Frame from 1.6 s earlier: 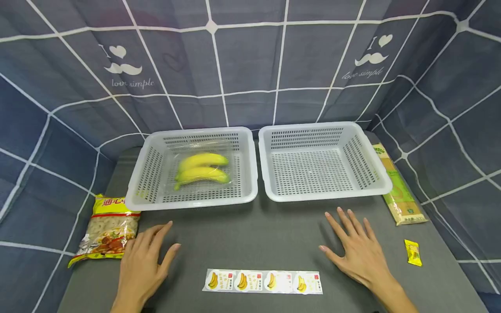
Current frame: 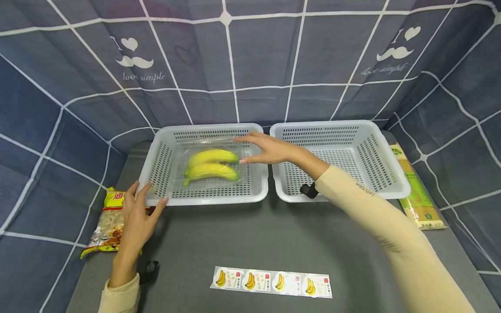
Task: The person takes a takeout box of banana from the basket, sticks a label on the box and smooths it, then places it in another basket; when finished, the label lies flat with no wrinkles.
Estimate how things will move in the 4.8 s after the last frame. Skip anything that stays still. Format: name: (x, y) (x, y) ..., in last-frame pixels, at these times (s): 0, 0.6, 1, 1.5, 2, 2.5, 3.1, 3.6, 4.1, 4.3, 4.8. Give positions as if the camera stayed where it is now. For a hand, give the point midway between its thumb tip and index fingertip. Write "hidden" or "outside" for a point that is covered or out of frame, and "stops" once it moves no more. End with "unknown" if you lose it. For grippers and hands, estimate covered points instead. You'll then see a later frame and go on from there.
clear plastic takeout box of bananas: (210, 164) (210, 164) (210, 164) (210, 164) (210, 164) (211, 163) (212, 158) (217, 151) (229, 157) (231, 165) (238, 191)
right hand: (234, 151) (227, 146) (226, 151) (226, 153) (226, 152) (224, 147) (229, 140) (242, 134) (261, 140) (263, 146) (272, 169)

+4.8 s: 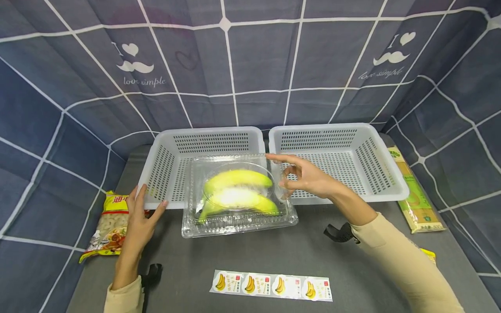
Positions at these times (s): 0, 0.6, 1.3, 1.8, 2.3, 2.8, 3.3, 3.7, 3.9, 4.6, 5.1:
clear plastic takeout box of bananas: (238, 194) (252, 232) (261, 248) (264, 247) (265, 239) stops
left hand: (150, 196) (150, 195) (150, 195) (150, 196) (150, 196) (149, 196) (175, 236) (210, 300) (215, 307) (219, 306) outside
right hand: (272, 172) (289, 205) (296, 228) (296, 230) (295, 226) stops

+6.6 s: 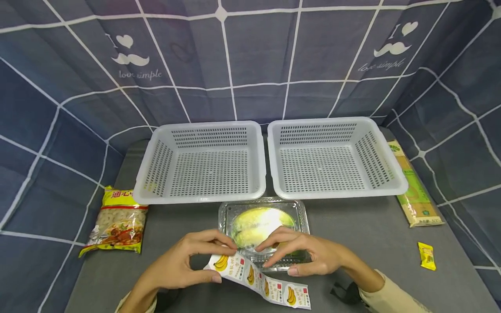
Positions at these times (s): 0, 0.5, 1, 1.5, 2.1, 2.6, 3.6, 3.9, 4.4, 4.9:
strip of banana labels on backing paper: (261, 283) (259, 278) (269, 230) (265, 210) (262, 198) (265, 198) (269, 208) (269, 209) (280, 202) (280, 209)
white banana label sticker: (272, 290) (269, 294) (279, 243) (270, 225) (263, 214) (269, 216) (269, 203) (268, 203) (253, 186) (253, 210)
left hand: (226, 269) (233, 240) (224, 205) (250, 224) (247, 214) (257, 221) (259, 223) (261, 224) (248, 224) (228, 223)
right hand: (275, 272) (270, 264) (281, 226) (278, 208) (269, 209) (269, 206) (270, 203) (269, 204) (282, 199) (282, 218)

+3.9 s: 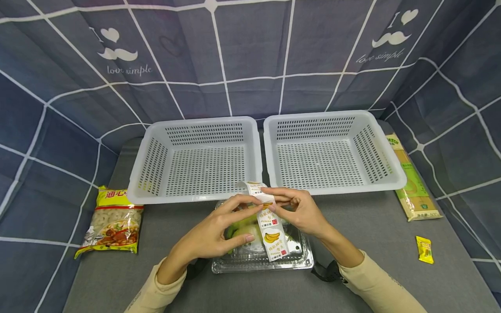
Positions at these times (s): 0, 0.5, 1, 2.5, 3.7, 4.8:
strip of banana labels on backing paper: (265, 207) (277, 199) (276, 206) (275, 282) (280, 299) (280, 299)
white banana label sticker: (265, 201) (249, 184) (248, 210) (235, 213) (251, 223) (267, 227)
left hand: (257, 223) (244, 224) (223, 224) (210, 226) (228, 227) (255, 226)
right hand: (265, 202) (279, 197) (279, 216) (271, 276) (278, 228) (272, 245)

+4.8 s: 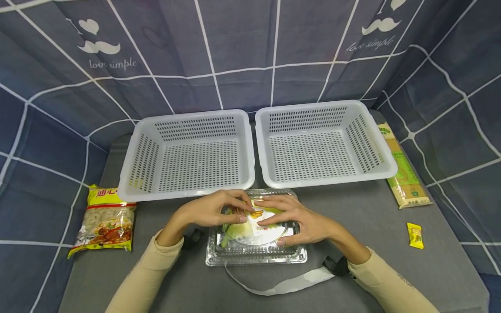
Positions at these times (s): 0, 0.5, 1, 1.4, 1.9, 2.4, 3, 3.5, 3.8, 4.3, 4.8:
left hand: (248, 219) (248, 219) (248, 219) (247, 219) (248, 231) (248, 234) (243, 231) (205, 216) (206, 215) (218, 219) (221, 220)
right hand: (266, 237) (265, 240) (265, 238) (265, 237) (264, 237) (264, 237) (265, 237) (308, 189) (342, 160) (358, 154) (357, 155)

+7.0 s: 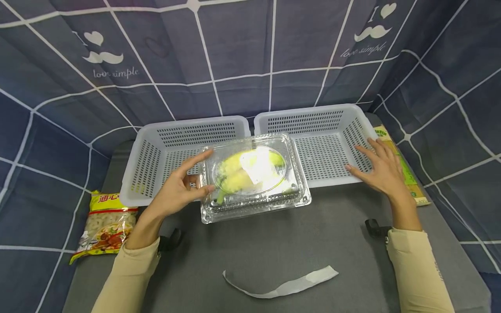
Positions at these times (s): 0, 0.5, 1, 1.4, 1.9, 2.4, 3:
clear plastic takeout box of bananas: (254, 175) (270, 150) (291, 131) (302, 138) (307, 144) (312, 147) (313, 147)
white banana label sticker: (257, 165) (273, 142) (294, 121) (311, 131) (314, 137) (320, 140) (319, 139)
left hand: (209, 171) (231, 144) (256, 124) (280, 127) (288, 132) (292, 145) (291, 147)

